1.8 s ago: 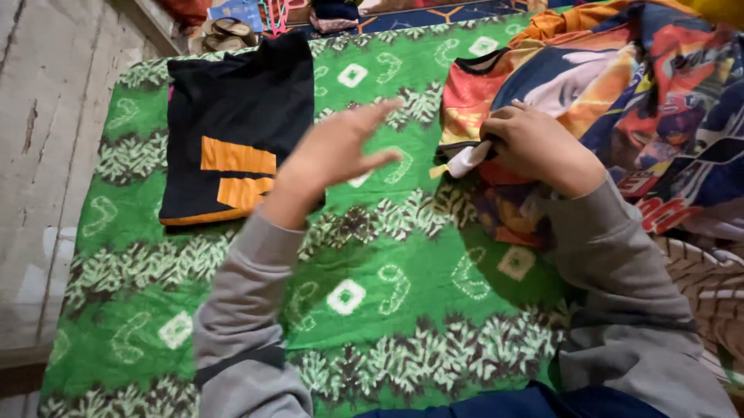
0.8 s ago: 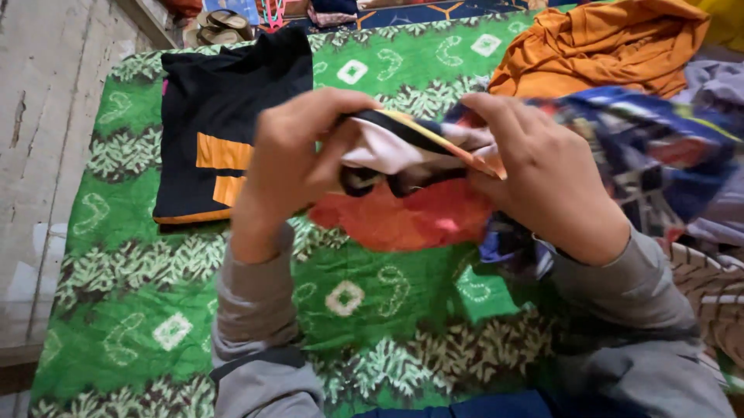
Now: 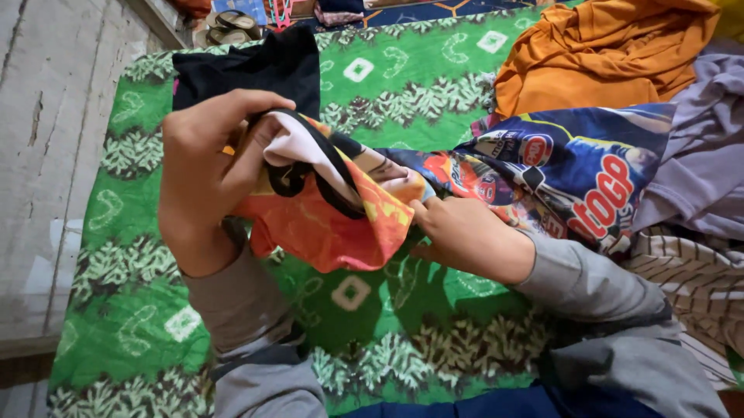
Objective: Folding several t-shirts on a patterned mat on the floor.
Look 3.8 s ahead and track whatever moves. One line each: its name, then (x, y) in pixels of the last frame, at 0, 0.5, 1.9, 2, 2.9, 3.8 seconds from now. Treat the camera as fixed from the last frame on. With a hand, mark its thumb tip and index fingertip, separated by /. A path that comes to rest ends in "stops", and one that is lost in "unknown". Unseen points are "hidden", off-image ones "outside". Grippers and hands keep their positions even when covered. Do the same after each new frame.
colorful MotoGP print t-shirt: (448, 180) (447, 187) (456, 192) (465, 186) (491, 131) (454, 154)
left hand: (271, 115)/(277, 107) (285, 121)/(284, 113) (347, 153)/(348, 135) (353, 159)/(353, 134) (290, 138)/(305, 120) (238, 111)/(231, 101)
right hand: (417, 254)/(425, 214) (415, 258)/(420, 220) (472, 190)/(460, 167) (505, 157)/(476, 130) (537, 74)/outside (558, 78)/(593, 46)

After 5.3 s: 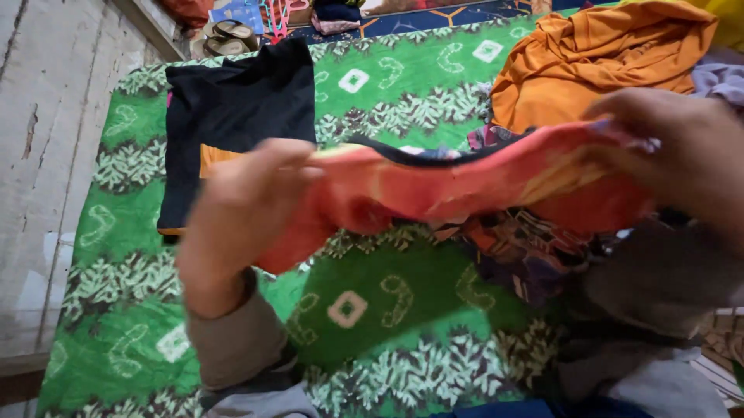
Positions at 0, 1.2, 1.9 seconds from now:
colorful MotoGP print t-shirt: (477, 197) (508, 210) (507, 206)
left hand: (307, 170)/(306, 158) (416, 219)/(411, 194) (491, 238)/(451, 173)
right hand: (583, 157)/(587, 120) (514, 188)/(511, 174) (488, 237)/(450, 210)

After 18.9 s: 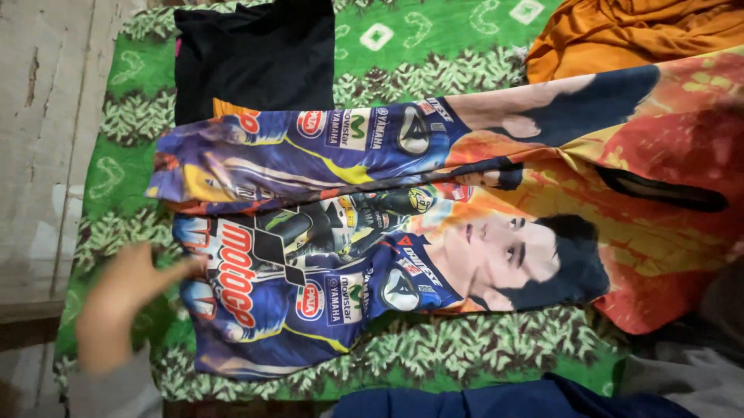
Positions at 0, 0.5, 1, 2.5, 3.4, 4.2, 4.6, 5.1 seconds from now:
left hand: (200, 263)/(150, 256) (202, 342)/(187, 310) (159, 262)/(131, 226) (189, 134)/(173, 115) (251, 137)/(233, 104) (349, 182)/(351, 140) (303, 146)/(291, 107) (252, 129)/(223, 94)

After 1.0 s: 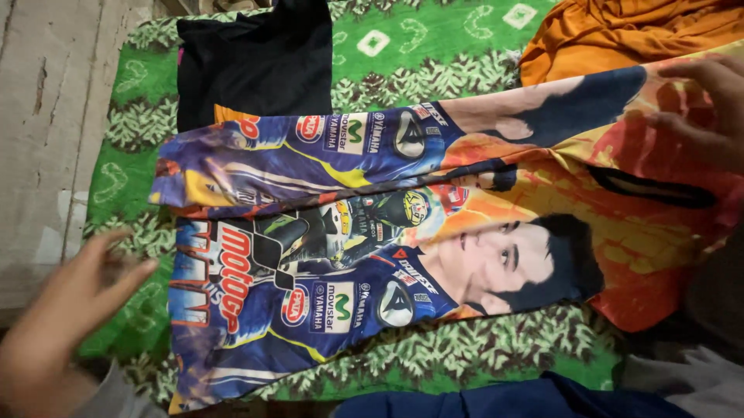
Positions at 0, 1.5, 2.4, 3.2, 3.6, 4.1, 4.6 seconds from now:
left hand: (155, 269)/(127, 233) (184, 141)/(168, 121) (246, 142)/(228, 110) (345, 186)/(346, 144) (298, 150)/(286, 112) (247, 135)/(218, 100) (331, 174)/(330, 133)
right hand: (655, 115)/(673, 73) (633, 105)/(663, 73) (587, 112)/(614, 60) (537, 139)/(540, 92) (576, 119)/(597, 68) (587, 103)/(626, 47) (523, 152)/(531, 102)

